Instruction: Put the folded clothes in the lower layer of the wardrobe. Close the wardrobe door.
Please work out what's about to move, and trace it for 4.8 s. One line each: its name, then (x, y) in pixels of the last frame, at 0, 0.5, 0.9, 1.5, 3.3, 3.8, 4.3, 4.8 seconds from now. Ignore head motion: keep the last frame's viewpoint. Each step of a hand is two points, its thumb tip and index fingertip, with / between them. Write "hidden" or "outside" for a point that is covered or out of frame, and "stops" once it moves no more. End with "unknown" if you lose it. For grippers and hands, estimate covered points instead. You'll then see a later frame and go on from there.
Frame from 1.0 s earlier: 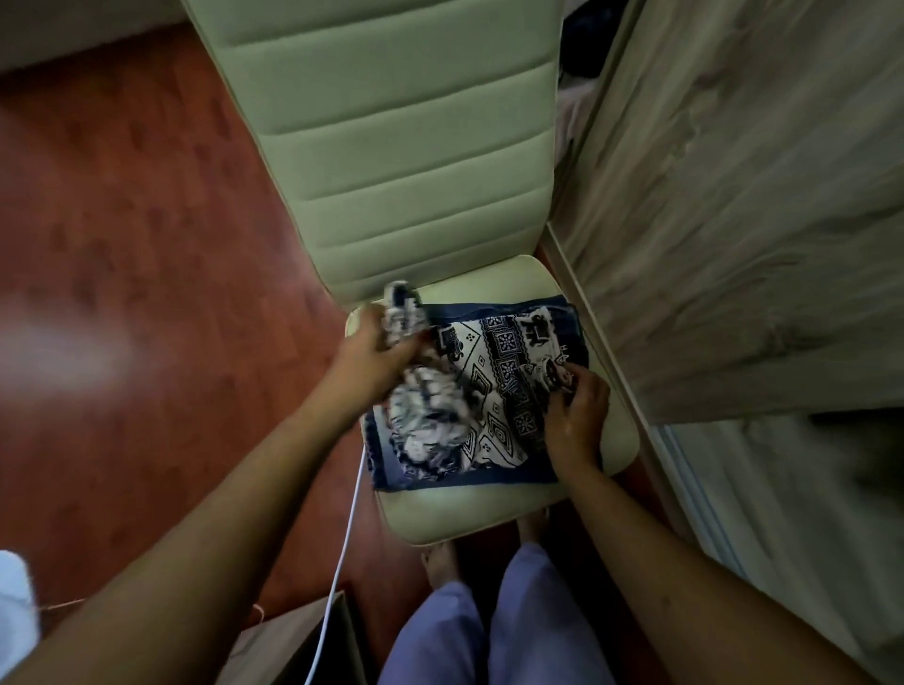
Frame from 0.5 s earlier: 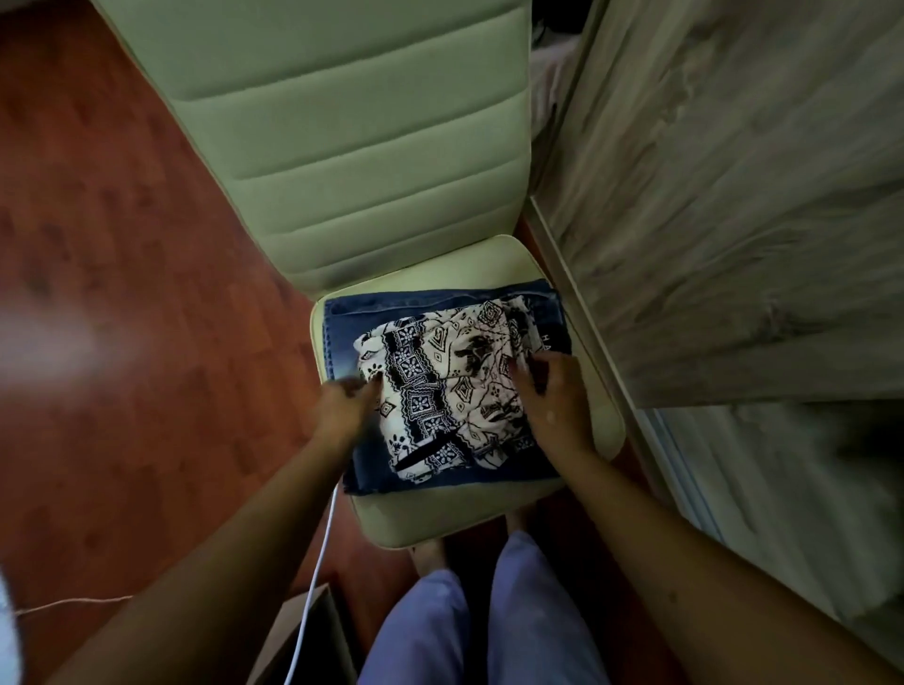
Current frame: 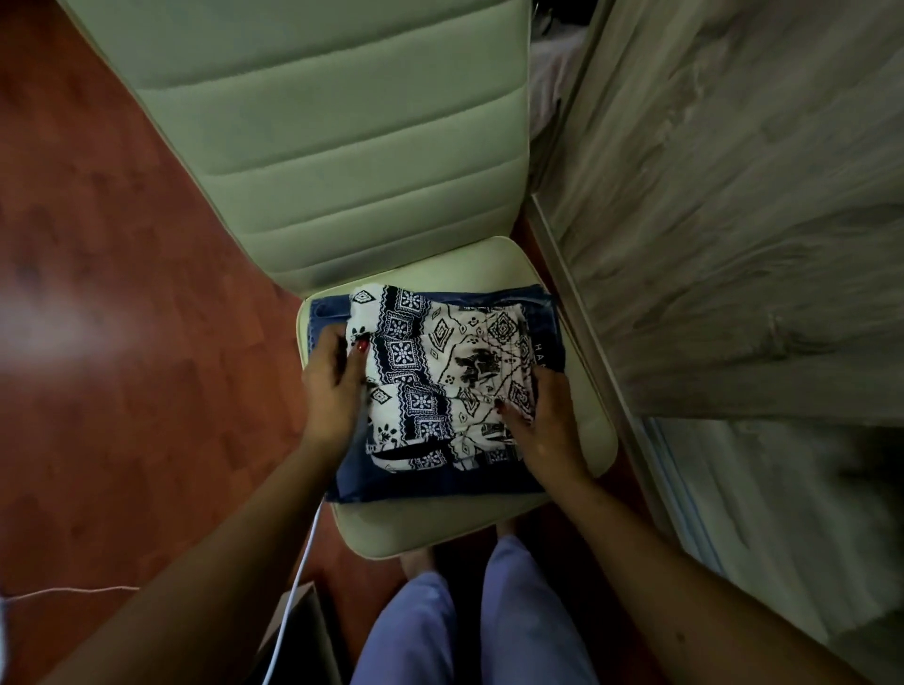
black and white patterned garment: (441, 379) (437, 400) (440, 392) (440, 386) hidden (781, 465) outside outside
folded blue jeans: (438, 395) (438, 395) (438, 395) (437, 397) hidden (769, 457) outside hidden
left hand: (361, 338)/(365, 333) (405, 450)/(388, 448) (381, 374)/(379, 381) (376, 389)/(349, 395) unknown
right hand: (502, 405)/(527, 372) (501, 384)/(537, 368) (498, 380)/(531, 376) (501, 380)/(568, 361) unknown

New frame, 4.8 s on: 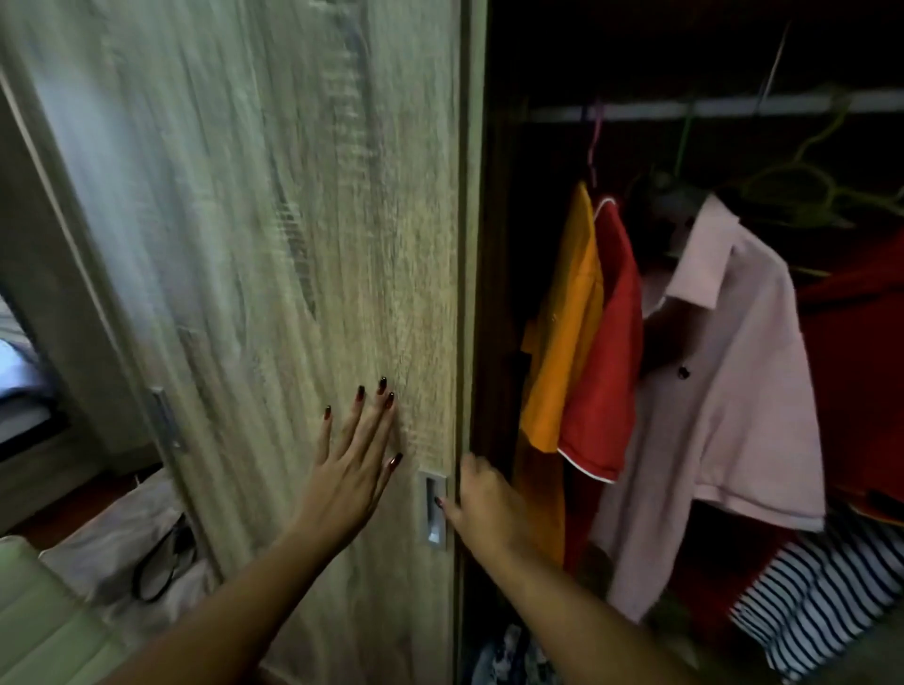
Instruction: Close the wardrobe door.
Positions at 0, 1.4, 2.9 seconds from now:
wooden sliding wardrobe door: (282, 325) (560, 363) (797, 219)
left hand: (392, 456)/(380, 401) (718, 540)/(757, 480) outside
right hand: (439, 492)/(451, 465) (838, 634)/(835, 640) outside

